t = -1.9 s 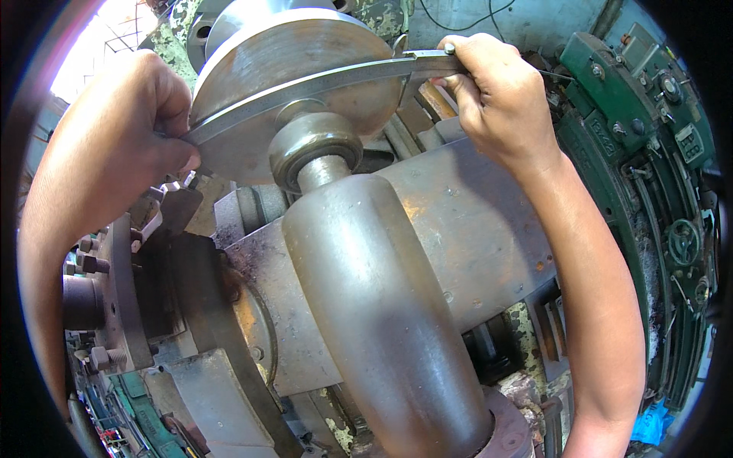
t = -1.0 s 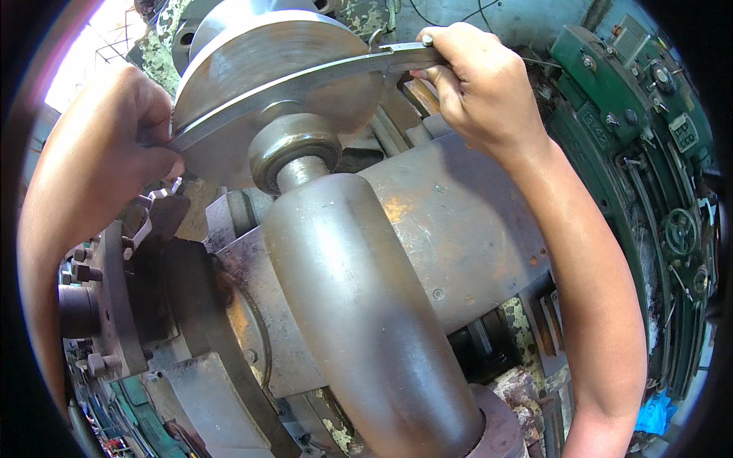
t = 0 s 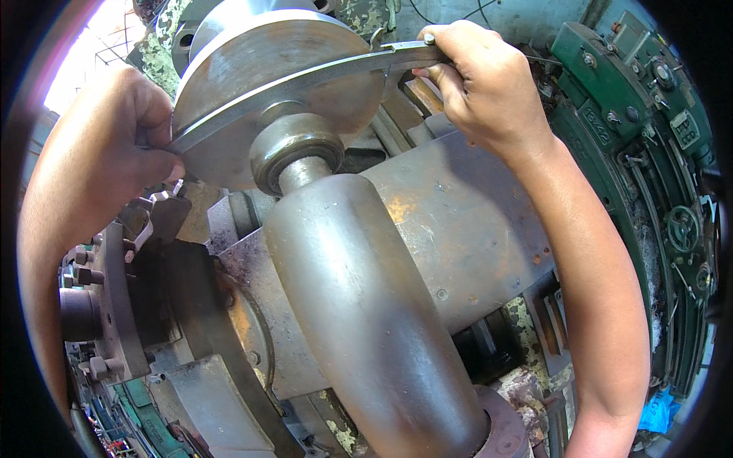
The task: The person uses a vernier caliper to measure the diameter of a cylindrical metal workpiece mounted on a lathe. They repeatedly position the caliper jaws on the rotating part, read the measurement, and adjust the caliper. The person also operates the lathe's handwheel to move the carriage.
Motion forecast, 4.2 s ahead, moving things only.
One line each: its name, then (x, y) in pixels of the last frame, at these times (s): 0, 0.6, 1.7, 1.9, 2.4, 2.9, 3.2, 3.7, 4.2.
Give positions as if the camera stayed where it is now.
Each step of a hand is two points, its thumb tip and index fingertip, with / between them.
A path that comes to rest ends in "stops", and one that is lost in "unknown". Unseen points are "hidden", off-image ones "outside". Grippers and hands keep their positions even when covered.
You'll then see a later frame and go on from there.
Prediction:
steel vernier caliper: (312, 72) (320, 94) (332, 101) (332, 103) (337, 107) (355, 119) (356, 119) (354, 113) (318, 86)
left hand: (163, 172)/(155, 163) (137, 196)/(127, 150) (117, 223)/(119, 151) (118, 222)/(118, 153) (121, 210)/(109, 174) (128, 199)/(108, 180) (125, 201)/(109, 180) (120, 209)/(113, 183) (143, 177)/(127, 159)
right hand: (428, 62)/(422, 40) (478, 105)/(473, 77) (515, 142)/(520, 100) (513, 145)/(519, 105) (456, 129)/(502, 94) (522, 117)/(554, 79) (531, 120)/(563, 82) (524, 136)/(547, 89) (468, 78)/(458, 51)

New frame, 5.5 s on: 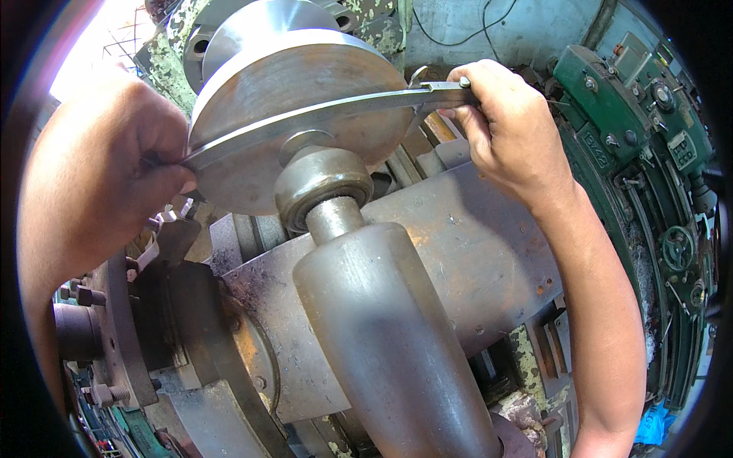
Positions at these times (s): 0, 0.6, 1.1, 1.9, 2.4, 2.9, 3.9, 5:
left hand: (159, 184)/(148, 187) (163, 177)/(153, 178) (173, 181)/(162, 182) (161, 183)/(150, 183) (158, 183)/(148, 185) (156, 184)/(147, 187) (175, 185)/(163, 180) (154, 188)/(147, 186)

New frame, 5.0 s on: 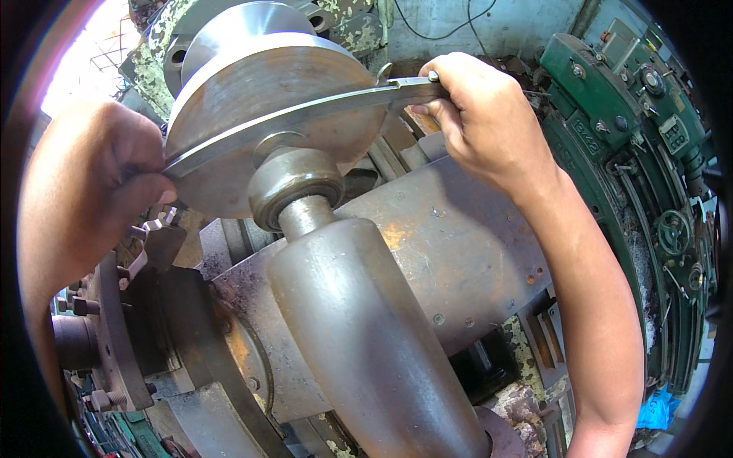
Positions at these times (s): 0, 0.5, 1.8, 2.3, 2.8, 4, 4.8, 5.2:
steel vernier caliper: (313, 110) (313, 110) (364, 157) (363, 168) (366, 170) (370, 184) (364, 183) (364, 180)
left hand: (143, 198)/(136, 197) (151, 191)/(140, 189) (113, 237)/(102, 214) (125, 254)/(115, 189) (125, 255)/(116, 186) (133, 245)/(96, 211) (130, 246)/(101, 227) (144, 252)/(104, 226)
right hand: (427, 97)/(435, 86) (429, 97)/(429, 81) (534, 200)/(550, 149) (547, 205)/(559, 154) (554, 217)/(566, 159) (557, 234)/(572, 177) (548, 233)/(568, 189) (540, 230)/(564, 168)

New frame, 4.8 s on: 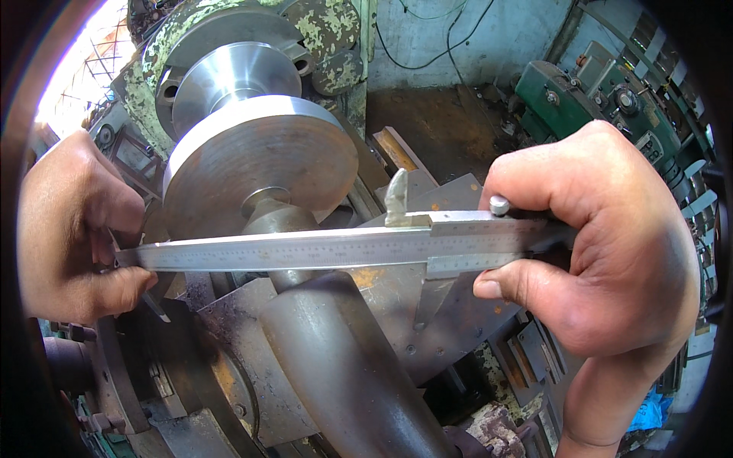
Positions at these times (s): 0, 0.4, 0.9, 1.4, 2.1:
steel vernier caliper: (340, 247) (340, 245) (312, 178) (302, 167) (296, 159)
left hand: (128, 281)/(99, 260) (143, 289)/(102, 260) (145, 246)/(141, 237) (135, 237)/(127, 229) (140, 224)/(119, 223)
right hand: (501, 279)/(517, 244) (489, 281)/(510, 231) (436, 172)/(447, 151) (407, 156)/(421, 143) (402, 144)/(412, 134)

